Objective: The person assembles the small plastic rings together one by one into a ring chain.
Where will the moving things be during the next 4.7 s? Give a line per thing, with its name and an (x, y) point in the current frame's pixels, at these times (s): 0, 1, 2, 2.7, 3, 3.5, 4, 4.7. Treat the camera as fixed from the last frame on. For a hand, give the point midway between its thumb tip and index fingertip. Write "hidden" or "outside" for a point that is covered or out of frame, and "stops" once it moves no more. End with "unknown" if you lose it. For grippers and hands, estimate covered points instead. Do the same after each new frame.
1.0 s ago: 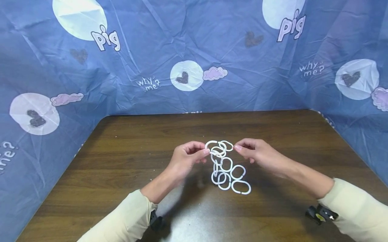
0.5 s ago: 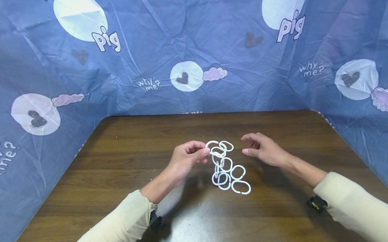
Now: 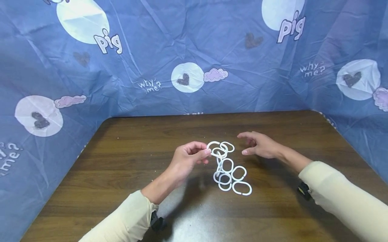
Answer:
white plastic ring: (227, 147) (227, 147) (233, 143) (242, 135) (241, 139) (239, 142) (234, 145) (230, 151)
left hand: (207, 149) (206, 149) (205, 149) (208, 149) (209, 149) (212, 150) (213, 151) (214, 153)
right hand: (236, 143) (224, 144) (228, 142) (236, 137) (237, 139) (234, 143) (228, 147) (225, 153)

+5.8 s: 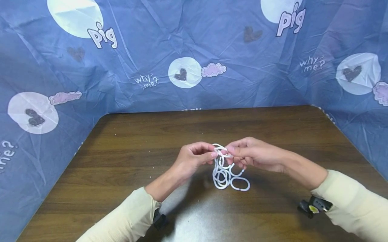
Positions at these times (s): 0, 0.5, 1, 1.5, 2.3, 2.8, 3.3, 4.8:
white plastic ring: (223, 152) (218, 147) (216, 145) (216, 145) (217, 146) (218, 146) (218, 146) (221, 148)
white plastic ring: (237, 170) (237, 170) (237, 170) (237, 170) (237, 170) (239, 171) (240, 167) (240, 127)
left hand: (213, 151) (207, 148) (205, 147) (205, 148) (207, 149) (208, 149) (207, 149) (211, 150)
right hand: (222, 152) (227, 143) (237, 149) (239, 161) (236, 165) (235, 167) (238, 164) (240, 132)

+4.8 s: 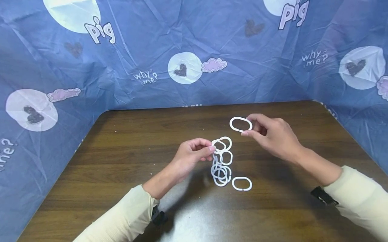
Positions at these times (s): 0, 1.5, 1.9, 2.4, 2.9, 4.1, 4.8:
white plastic ring: (241, 124) (224, 135) (222, 143) (225, 151) (224, 148) (219, 145) (215, 143)
right hand: (241, 128) (226, 137) (224, 146) (228, 151) (228, 149) (240, 145) (241, 162)

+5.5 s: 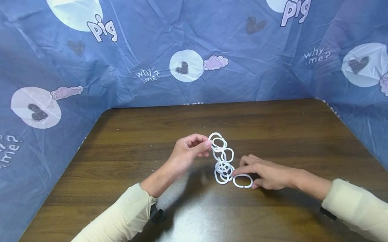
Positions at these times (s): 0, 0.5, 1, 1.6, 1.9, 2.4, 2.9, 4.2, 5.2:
white plastic ring: (217, 141) (218, 141) (217, 141) (216, 142) (216, 142) (215, 142) (216, 142) (219, 143) (224, 146)
white plastic ring: (243, 181) (244, 180) (246, 180) (246, 180) (246, 181) (247, 182) (250, 171) (257, 139) (240, 144)
right hand: (238, 179) (238, 178) (239, 178) (240, 178) (240, 178) (240, 180) (243, 168) (249, 138) (234, 142)

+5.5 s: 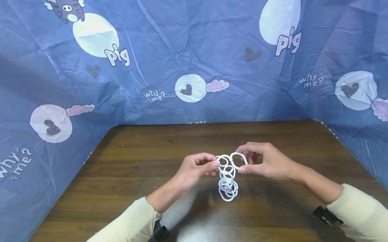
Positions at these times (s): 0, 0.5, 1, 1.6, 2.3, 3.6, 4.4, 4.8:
white plastic ring: (239, 161) (237, 169) (236, 171) (233, 165) (229, 165) (219, 159) stops
right hand: (233, 161) (232, 168) (234, 168) (232, 162) (227, 163) (238, 157) (226, 168) (229, 168)

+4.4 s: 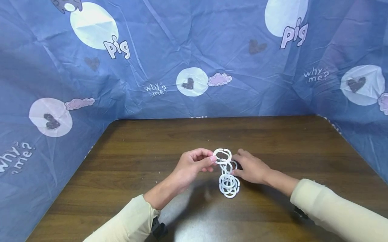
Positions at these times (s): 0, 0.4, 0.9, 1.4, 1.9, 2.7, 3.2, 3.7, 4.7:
white plastic ring: (232, 167) (237, 167) (239, 168) (244, 157) (246, 144) (237, 156) (238, 164) (237, 159) (225, 156)
right hand: (227, 164) (231, 163) (230, 166) (235, 155) (237, 144) (227, 157) (230, 163) (231, 156) (233, 147)

